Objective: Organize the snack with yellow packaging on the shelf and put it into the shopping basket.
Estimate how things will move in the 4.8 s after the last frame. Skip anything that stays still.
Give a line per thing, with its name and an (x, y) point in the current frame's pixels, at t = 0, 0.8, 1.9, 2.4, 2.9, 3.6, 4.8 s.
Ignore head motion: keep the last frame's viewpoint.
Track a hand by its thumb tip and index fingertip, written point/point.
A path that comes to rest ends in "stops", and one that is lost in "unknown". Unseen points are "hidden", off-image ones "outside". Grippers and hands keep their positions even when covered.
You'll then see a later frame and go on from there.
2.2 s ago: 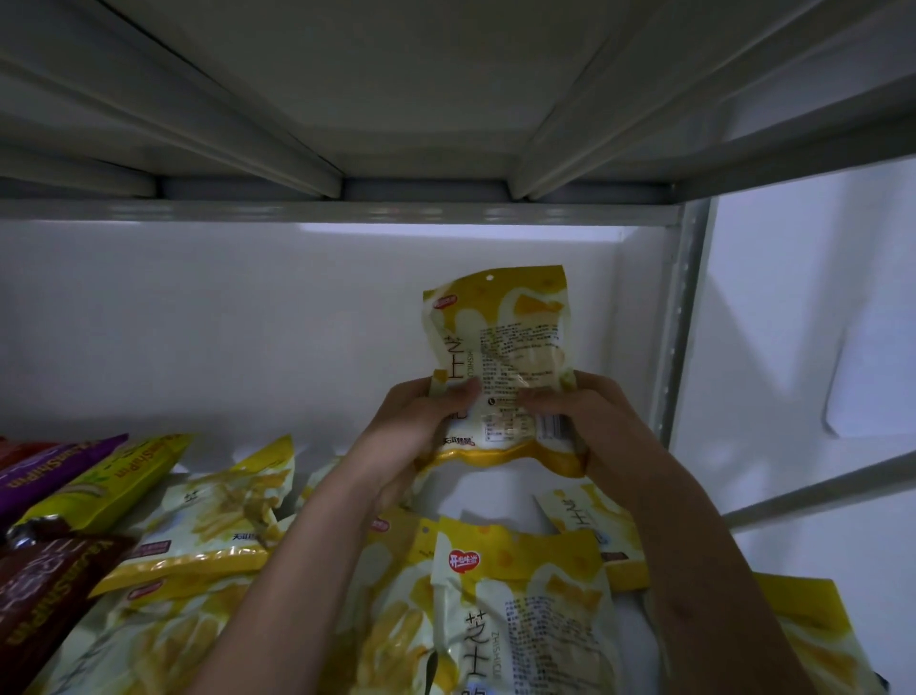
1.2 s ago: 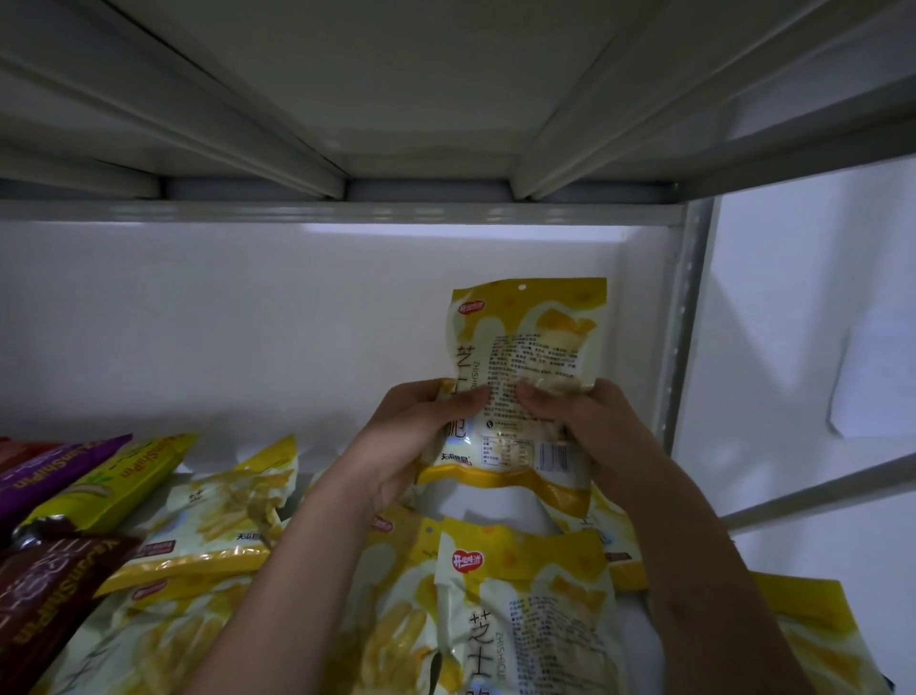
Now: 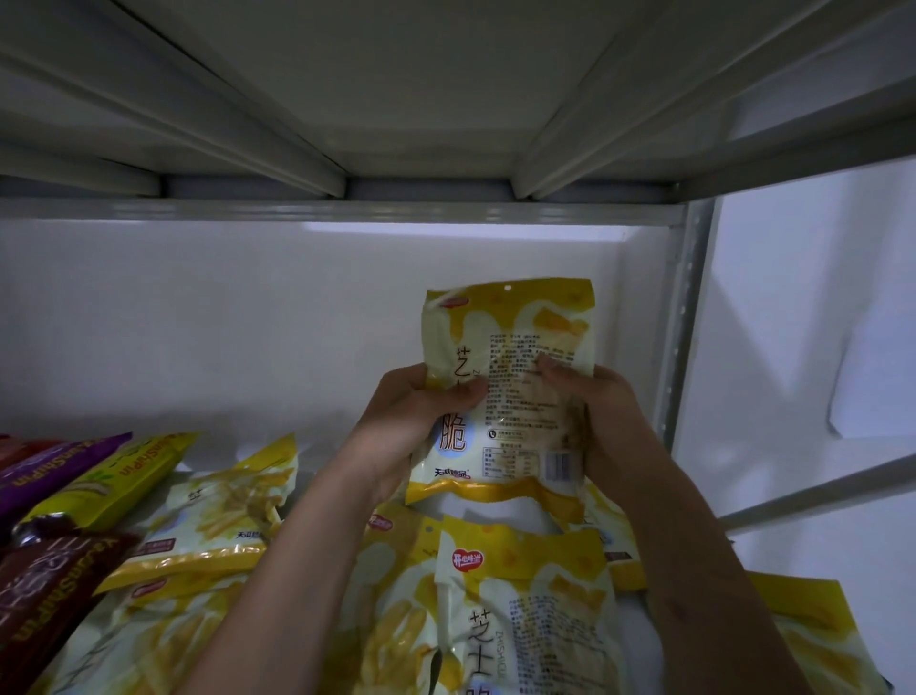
yellow cheese crisp snack bag: (504, 394) (502, 420) (482, 413) (492, 385) (502, 384) (501, 374) (483, 501)
left hand: (483, 392)/(488, 383) (477, 380)/(484, 378) (445, 352)/(453, 347) (485, 395)/(478, 382) (479, 395)/(477, 396) (490, 415)/(487, 394) (475, 493)/(424, 494)
right hand: (536, 372)/(522, 365) (527, 369)/(522, 364) (508, 395)/(499, 384) (517, 386)/(509, 378) (506, 411)/(498, 389) (519, 407)/(514, 405) (499, 490)/(532, 481)

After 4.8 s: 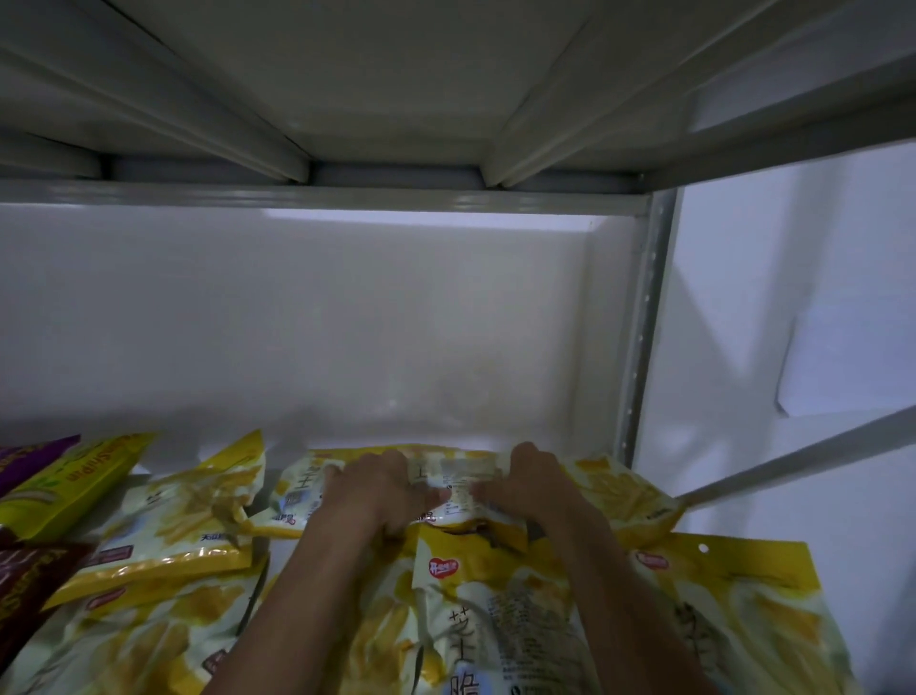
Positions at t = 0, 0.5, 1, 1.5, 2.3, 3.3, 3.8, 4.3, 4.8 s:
yellow cheese crisp snack bag: (737, 616) (737, 616) outside outside (705, 512) (741, 523) (755, 505) (750, 497) (749, 477)
left hand: (450, 482)/(398, 486) (599, 480)/(564, 463) (749, 639)/(678, 672) outside/(755, 658) (567, 479)/(547, 451) (536, 477)/(528, 457) (543, 478)/(547, 509) (535, 465)/(539, 480) (544, 481)/(539, 476)
right hand: (473, 479)/(506, 468) (623, 478)/(663, 519) (745, 585)/(773, 553) (802, 535)/(846, 526) (587, 456)/(578, 454) (601, 484)/(591, 476) (584, 488)/(590, 480) (591, 495)/(592, 480) (605, 480)/(582, 474)

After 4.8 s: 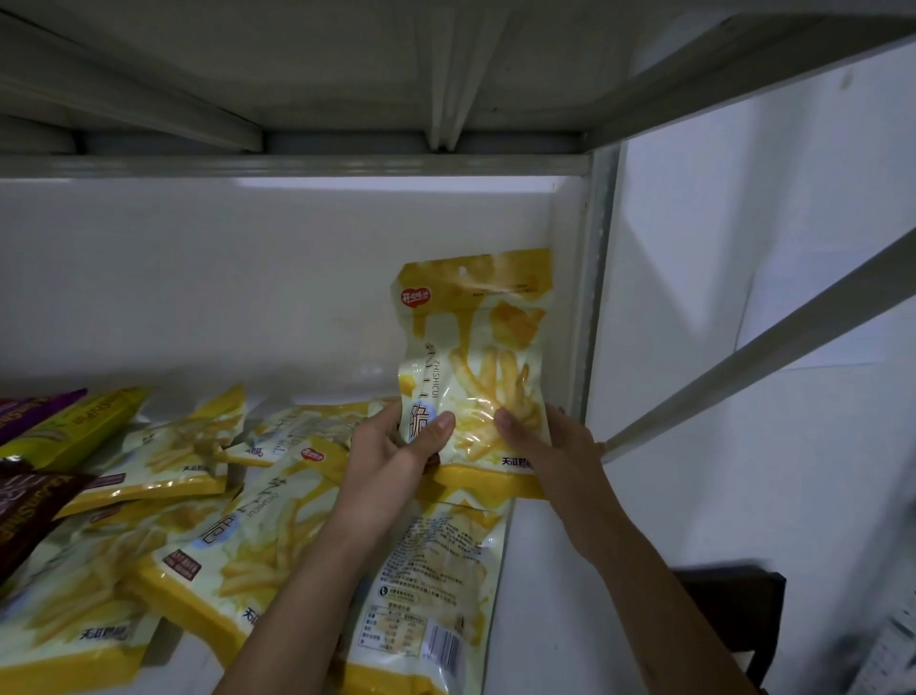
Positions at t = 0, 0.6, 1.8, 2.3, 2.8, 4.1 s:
yellow cheese crisp snack bag: (475, 373) (486, 370) (484, 399) (474, 397) (476, 403) (464, 426)
left hand: (453, 416)/(453, 413) (454, 420)/(457, 443) (456, 406)/(462, 429) (455, 411)/(455, 414) (452, 417)/(459, 422) (434, 399)/(440, 391)
right hand: (497, 412)/(490, 410) (488, 429)/(497, 417) (490, 407)/(494, 409) (475, 414)/(483, 423) (488, 418)/(487, 423) (471, 424)/(478, 412)

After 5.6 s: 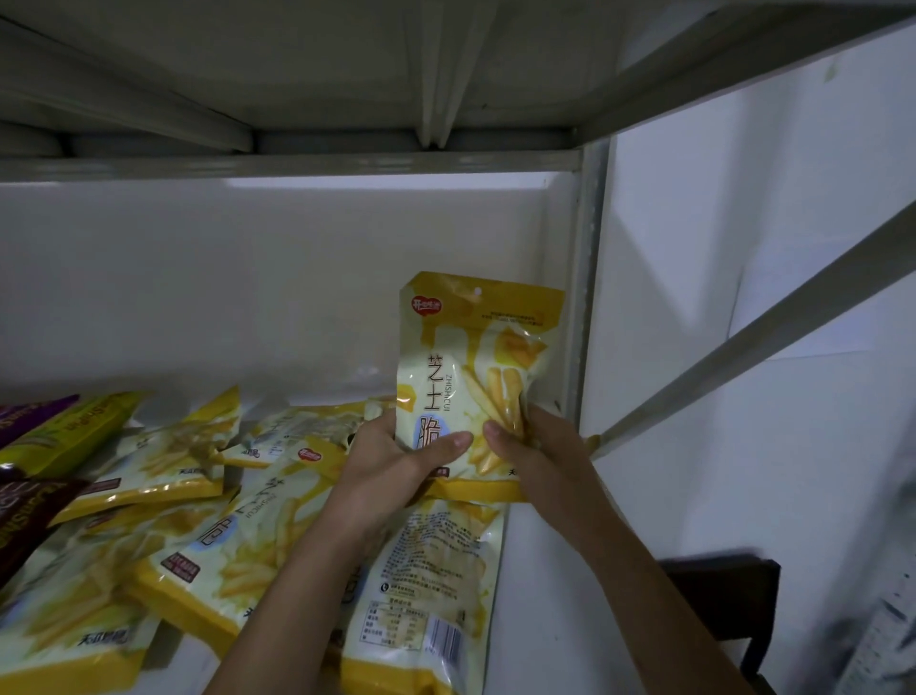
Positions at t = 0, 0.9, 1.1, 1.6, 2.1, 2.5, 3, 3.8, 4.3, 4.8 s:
yellow cheese crisp snack bag: (472, 387) (464, 349) (473, 368) (470, 365) (476, 379) (480, 390) (474, 402) (476, 408) (474, 419) (469, 433)
left hand: (465, 434)/(461, 425) (457, 414)/(441, 381) (472, 400)/(473, 383) (449, 404)/(451, 386) (450, 413)/(459, 406) (447, 404)/(461, 412) (445, 404)/(452, 413) (439, 407)/(446, 403) (447, 415)/(447, 400) (439, 404)/(448, 403)
right hand: (483, 417)/(481, 419) (504, 384)/(480, 406) (501, 404)/(486, 382) (508, 395)/(521, 373) (511, 403)/(502, 389) (500, 411)/(492, 396) (493, 415)/(490, 407) (497, 409)/(490, 400) (494, 421)/(488, 406) (494, 410)/(488, 403)

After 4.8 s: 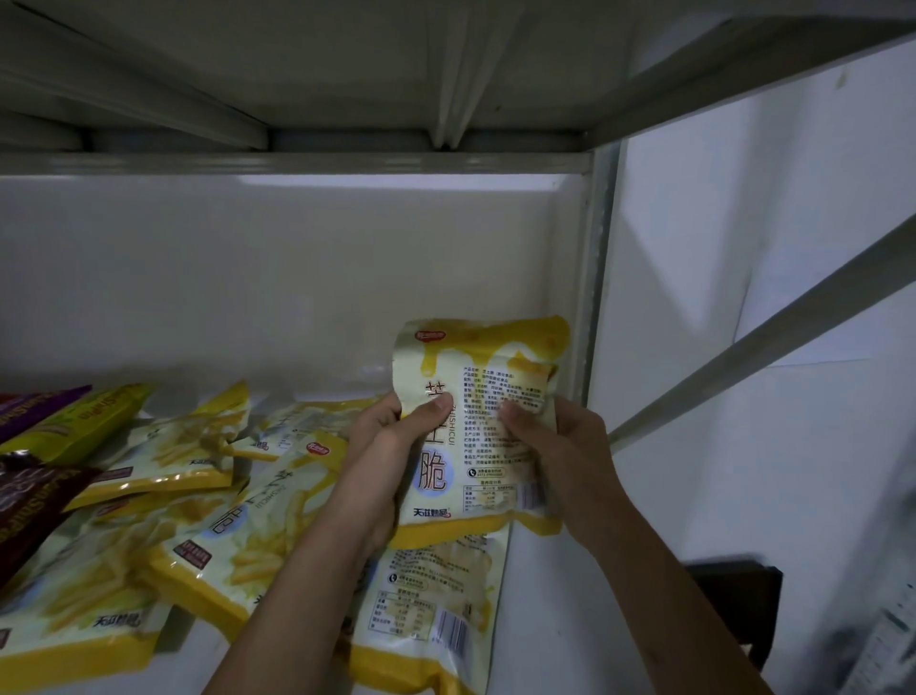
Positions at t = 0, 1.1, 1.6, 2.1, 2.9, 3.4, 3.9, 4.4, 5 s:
yellow cheese crisp snack bag: (475, 430) (488, 421) (480, 412) (484, 408) (563, 557) (558, 565) stops
yellow snack bag with torn top: (523, 452) (523, 452) (523, 452) (523, 452) (523, 452) (523, 452) (518, 418) (528, 395) (472, 342)
left hand: (448, 400)/(456, 400) (470, 412)/(465, 399) (478, 416)/(462, 404) (467, 429)/(466, 411) (488, 492)/(465, 496) (517, 413)/(495, 411) (499, 437)/(480, 421) (507, 414)/(487, 416) (457, 340)/(458, 356)
right hand: (502, 407)/(496, 401) (496, 404)/(495, 394) (489, 429)/(491, 402) (496, 423)/(499, 402) (604, 502)/(610, 530) (550, 398)/(564, 419) (531, 420)/(551, 416) (555, 373)/(554, 382) (538, 330)/(541, 356)

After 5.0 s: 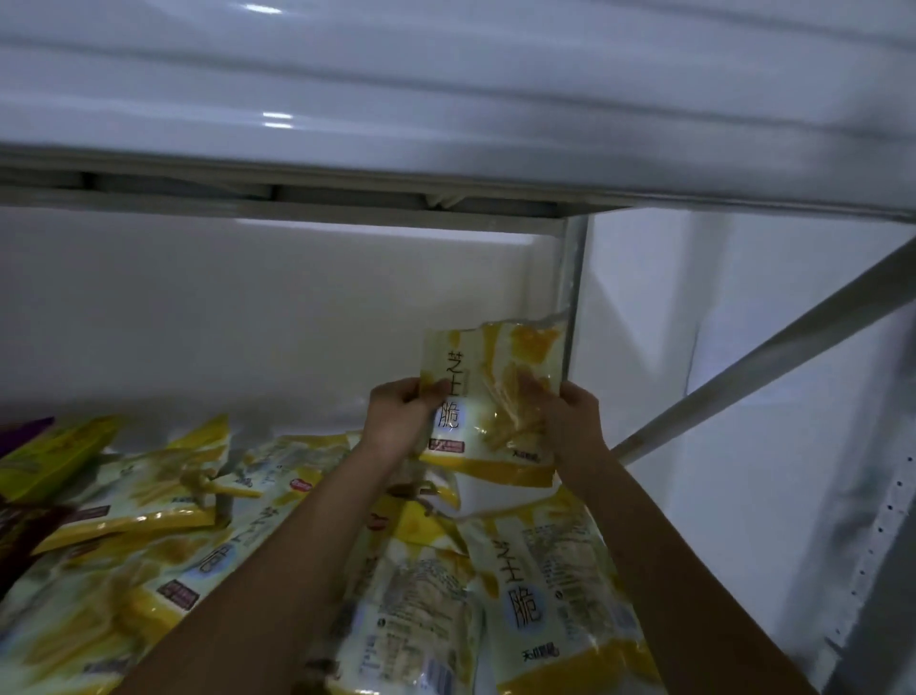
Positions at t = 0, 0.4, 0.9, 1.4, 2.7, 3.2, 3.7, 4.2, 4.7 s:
yellow snack bag with torn top: (491, 401) (368, 449) outside hidden hidden hidden hidden hidden hidden
left hand: (446, 383)/(446, 398) (328, 414)/(313, 463) outside unknown
right hand: (520, 377)/(522, 400) (415, 400)/(413, 432) (51, 498)/(37, 519) unknown

